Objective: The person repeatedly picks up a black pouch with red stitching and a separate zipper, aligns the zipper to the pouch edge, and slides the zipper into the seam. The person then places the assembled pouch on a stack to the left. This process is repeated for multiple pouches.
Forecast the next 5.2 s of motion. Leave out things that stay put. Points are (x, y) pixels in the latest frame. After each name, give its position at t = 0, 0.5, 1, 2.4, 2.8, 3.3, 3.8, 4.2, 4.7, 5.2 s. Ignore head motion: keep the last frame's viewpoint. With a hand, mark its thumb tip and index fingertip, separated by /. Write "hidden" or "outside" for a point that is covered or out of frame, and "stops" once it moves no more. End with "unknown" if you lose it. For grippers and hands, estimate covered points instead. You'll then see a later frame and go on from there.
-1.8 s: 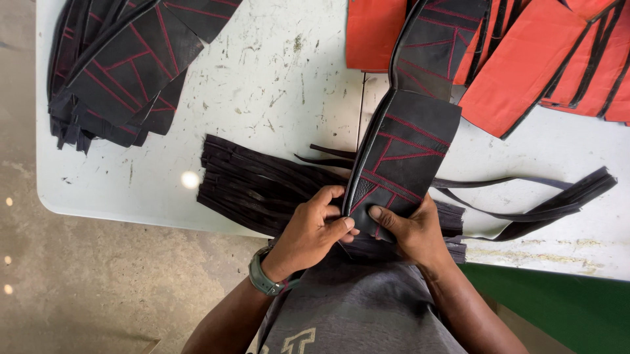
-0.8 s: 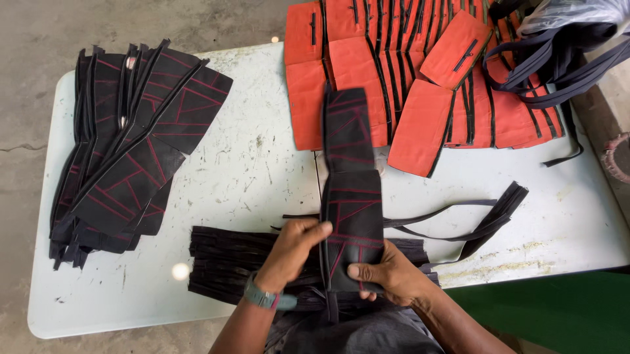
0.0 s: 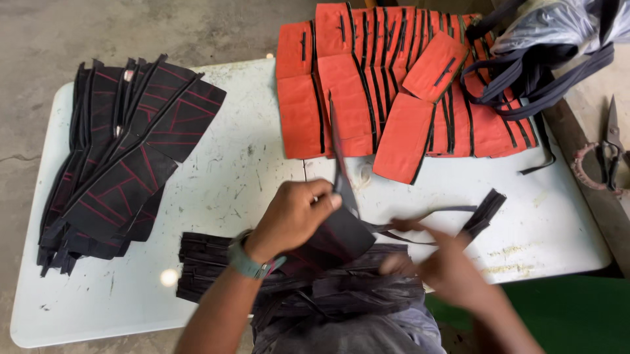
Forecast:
black pouch panel with red stitching and zipper: (335, 221) (348, 229) (340, 254) (161, 160) (159, 146) stops
black pouch panel with red stitching and orange lining: (417, 106) (417, 106) (417, 106) (417, 106) (417, 106) (417, 106) (417, 106) (412, 90) (431, 65) (438, 125)
black zipper strip: (433, 210) hidden hidden hidden hidden (386, 205) (415, 181) (331, 179) (369, 182) (355, 183)
left hand: (334, 204)/(325, 209) (309, 239)/(300, 232) (353, 268)/(357, 220) (200, 137)/(170, 116) (223, 176)/(204, 157) (326, 178)/(324, 165) (403, 178)/(393, 178) (329, 146)/(322, 141) (401, 109)/(389, 111) (355, 175)/(354, 171)
right hand: (385, 262)/(384, 214) (361, 229)/(367, 222) (344, 258)/(354, 247) (294, 110)/(291, 106) (301, 96)/(298, 97) (583, 255)/(608, 246) (497, 228)/(505, 228) (403, 156)/(415, 138) (387, 162)/(390, 134) (450, 137)/(439, 91)

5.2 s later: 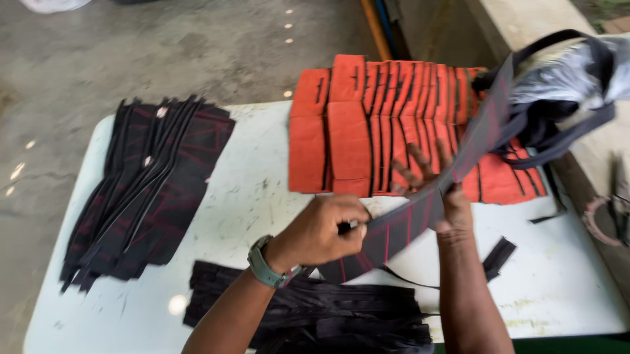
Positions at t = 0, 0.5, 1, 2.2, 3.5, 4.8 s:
black pouch panel with red stitching and orange lining: (438, 192) (455, 262) (422, 228) (381, 262) (368, 250) (392, 241)
black zipper strip: (359, 236) (317, 224) (289, 213) (322, 197) (323, 195) (351, 203)
left hand: (360, 232)/(359, 227) (282, 192)/(288, 174) (286, 170)/(286, 156) (315, 175)/(320, 162) (343, 162)/(347, 165) (353, 198)/(361, 177)
right hand: (451, 199)/(440, 154) (535, 234)/(527, 213) (436, 223)/(437, 186) (386, 243)/(388, 206) (367, 254)/(368, 222) (385, 246)/(395, 210)

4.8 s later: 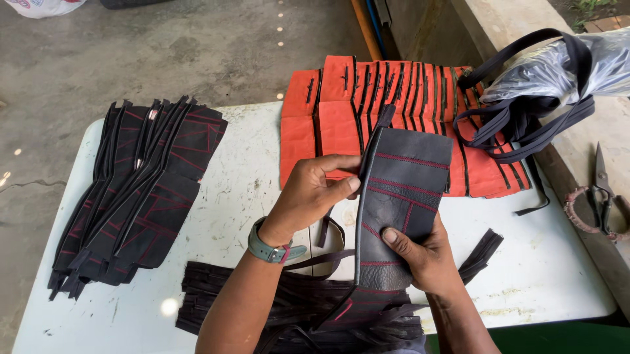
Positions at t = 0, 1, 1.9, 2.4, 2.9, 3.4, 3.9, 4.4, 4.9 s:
black pouch panel with red stitching and orange lining: (396, 221) (408, 204) (426, 177) (422, 178) (427, 169) (391, 184) (346, 227) (319, 232) (358, 198)
black zipper strip: (354, 187) (361, 209) (366, 220) (364, 220) (362, 198) (345, 189) (309, 237) (289, 237) (328, 195)
left hand: (357, 182)/(365, 162) (362, 203)/(367, 179) (358, 235)/(368, 218) (356, 242)/(365, 229) (364, 226)/(353, 229) (352, 211)/(335, 221) (335, 137)/(332, 136) (282, 164)/(286, 164) (329, 221)/(328, 237)
right hand: (388, 230)/(398, 196) (396, 216)/(411, 185) (406, 197)/(429, 167) (404, 194)/(428, 160) (395, 195)/(423, 166) (376, 208)/(391, 179) (337, 245)/(343, 209) (314, 249)/(317, 217) (357, 185)/(368, 165)

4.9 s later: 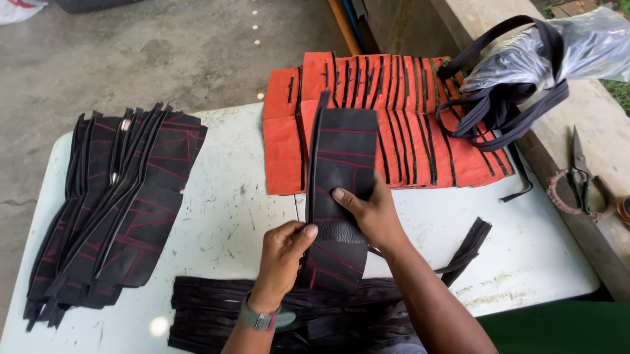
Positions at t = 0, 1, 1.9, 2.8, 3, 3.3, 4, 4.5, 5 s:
black pouch panel with red stitching and orange lining: (341, 202) (337, 207) (343, 233) (338, 225) (335, 224) (338, 215) stops
black zipper strip: (310, 202) (315, 200) (316, 222) (318, 223) (315, 215) stops
left hand: (313, 228)/(314, 243) (329, 289)/(315, 249) (315, 226)/(320, 222) (316, 231)/(317, 232) (319, 212)/(320, 222) (313, 215)/(317, 215) (306, 243)/(313, 230) (308, 256)/(312, 238) (307, 287)/(312, 264)
right hand: (338, 189)/(348, 166) (340, 185)/(335, 178) (342, 241)/(340, 223) (340, 241)/(350, 214) (335, 241)/(342, 219) (334, 251)/(334, 235) (337, 252)/(335, 236) (335, 251)/(335, 235) (332, 250)/(335, 232)

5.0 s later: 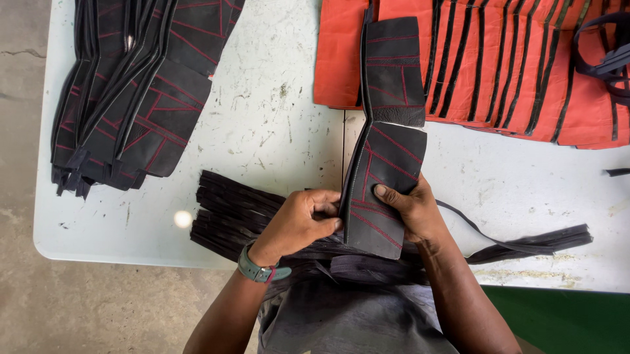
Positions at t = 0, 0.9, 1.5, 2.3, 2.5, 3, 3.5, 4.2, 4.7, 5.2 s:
black pouch panel with red stitching and orange lining: (389, 136) (388, 129) (387, 129) (380, 142) (378, 143) (307, 127) (229, 110) (229, 110) (209, 78) (151, 87)
black zipper strip: (361, 133) (361, 129) (360, 127) (349, 140) (347, 141) (267, 103) (205, 97) (205, 97) (175, 60) (128, 75)
black zipper strip: (455, 211) (455, 211) (455, 211) (455, 211) (455, 211) (455, 211) (455, 211) (401, 229) (382, 220) (389, 168)
left hand: (341, 224)/(350, 198) (340, 241)/(333, 213) (346, 230)/(339, 245) (353, 177)/(335, 193) (350, 154)/(343, 169) (274, 98)/(270, 111) (380, 166)/(374, 164) (313, 78)/(303, 68) (227, 63)/(202, 53) (395, 154)/(407, 156)
right hand: (377, 186)/(384, 162) (371, 186)/(381, 162) (369, 185)/(375, 163) (370, 197)/(374, 166) (367, 201)/(369, 174) (345, 237)/(356, 189) (444, 198)/(450, 186) (426, 223)/(425, 219) (409, 218)/(405, 213) (385, 210)/(381, 207)

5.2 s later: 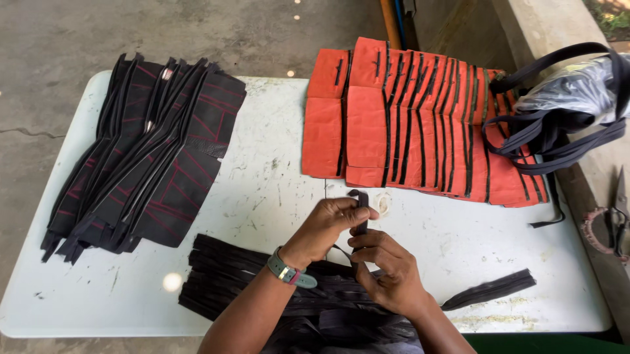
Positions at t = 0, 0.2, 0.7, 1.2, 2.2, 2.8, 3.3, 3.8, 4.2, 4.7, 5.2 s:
black pouch panel with red stitching and orange lining: (367, 110) (367, 110) (367, 110) (367, 110) (462, 210) (398, 234) (394, 240) (380, 250) (380, 247) (385, 242) (391, 240)
black zipper strip: (359, 224) (354, 201) (300, 168) (313, 132) (300, 224) (308, 203) (321, 190) (334, 206) (337, 205) (351, 196) (356, 200)
left hand: (362, 217)/(370, 220) (361, 187)/(368, 188) (314, 109)/(310, 120) (349, 137)/(342, 139) (277, 170)/(289, 177) (318, 146)/(324, 147) (326, 151)/(334, 150) (340, 177)/(349, 163) (339, 176)/(349, 169) (362, 164)/(362, 164) (347, 193)/(358, 177)
right hand: (359, 262)/(356, 256) (365, 245)/(382, 206) (322, 322)/(311, 319) (371, 261)/(360, 246) (463, 237)/(453, 221) (402, 226)/(399, 209) (398, 213)/(401, 188) (378, 224)/(391, 181) (377, 224)/(389, 184) (378, 248)/(374, 216) (386, 239)/(385, 210)

